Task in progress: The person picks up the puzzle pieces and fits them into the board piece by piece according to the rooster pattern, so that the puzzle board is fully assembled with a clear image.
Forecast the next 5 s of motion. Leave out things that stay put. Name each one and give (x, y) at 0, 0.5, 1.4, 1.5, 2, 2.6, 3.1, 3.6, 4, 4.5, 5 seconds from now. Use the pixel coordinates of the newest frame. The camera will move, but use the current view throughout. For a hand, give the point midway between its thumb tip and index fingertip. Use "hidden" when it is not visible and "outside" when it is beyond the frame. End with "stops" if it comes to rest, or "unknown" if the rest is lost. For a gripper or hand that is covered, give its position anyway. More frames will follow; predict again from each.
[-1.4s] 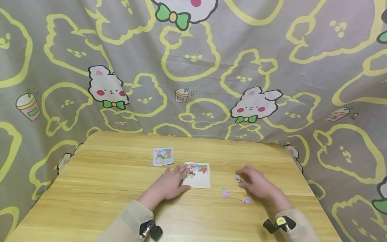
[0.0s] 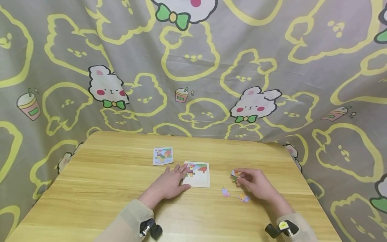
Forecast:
green and blue puzzle piece: (235, 175) (227, 172) (212, 172) (208, 172) (199, 173) (196, 173) stops
right hand: (237, 178) (229, 174) (209, 172) (208, 172) (201, 173) (198, 175) (196, 174) (195, 174) (196, 174) (209, 170) (229, 170)

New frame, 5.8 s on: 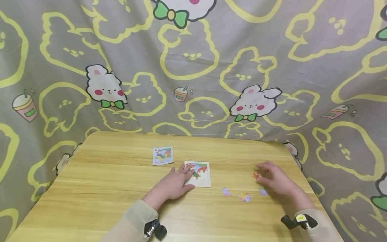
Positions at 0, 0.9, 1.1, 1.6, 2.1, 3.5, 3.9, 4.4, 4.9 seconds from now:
red-orange puzzle piece: (256, 177) (257, 177) (257, 177) (256, 174) (247, 171) (216, 171) (209, 171) (202, 172) (202, 173)
right hand: (257, 174) (258, 180) (259, 179) (256, 175) (248, 174) (215, 173) (208, 174) (202, 175) (200, 175)

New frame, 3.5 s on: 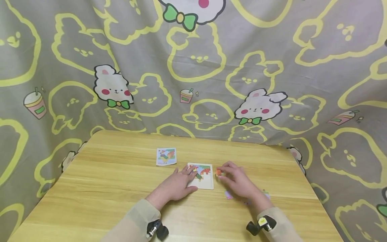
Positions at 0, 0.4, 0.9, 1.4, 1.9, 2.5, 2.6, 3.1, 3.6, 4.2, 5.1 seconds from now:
red-orange puzzle piece: (220, 173) (213, 173) (206, 174) stops
right hand: (218, 175) (211, 176) (206, 176) (204, 177) (208, 176) (208, 177) (208, 177) (208, 177) (215, 177) (228, 194) (226, 190)

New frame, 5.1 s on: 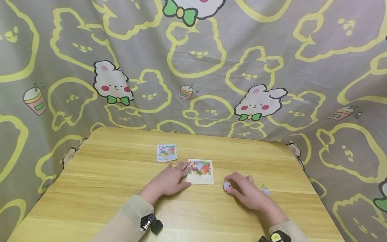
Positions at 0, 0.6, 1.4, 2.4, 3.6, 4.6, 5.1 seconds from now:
purple puzzle piece with pink marks: (227, 186) (210, 178) (194, 177) stops
right hand: (226, 186) (210, 179) (192, 176) stops

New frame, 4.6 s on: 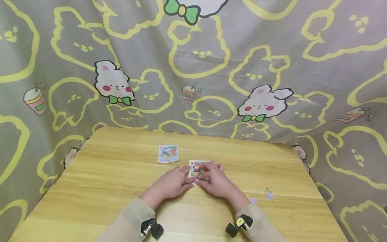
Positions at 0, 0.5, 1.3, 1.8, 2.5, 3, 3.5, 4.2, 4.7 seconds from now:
yellow and purple puzzle piece: (253, 200) (253, 200) (253, 200) (253, 200) (253, 200) (250, 198) (249, 197) (231, 185) (223, 183)
right hand: (196, 182) (195, 180) (197, 182) (218, 183) (247, 195) (249, 200) (248, 199) (230, 187) (221, 185)

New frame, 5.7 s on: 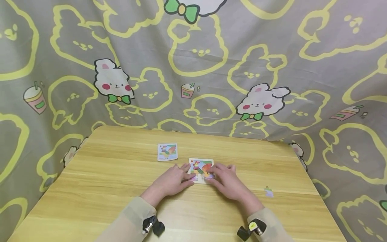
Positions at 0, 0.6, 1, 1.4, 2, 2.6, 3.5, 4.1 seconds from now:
right hand: (206, 177) (201, 178) (199, 178) (200, 178) (202, 179) (210, 179) (256, 189) (268, 191)

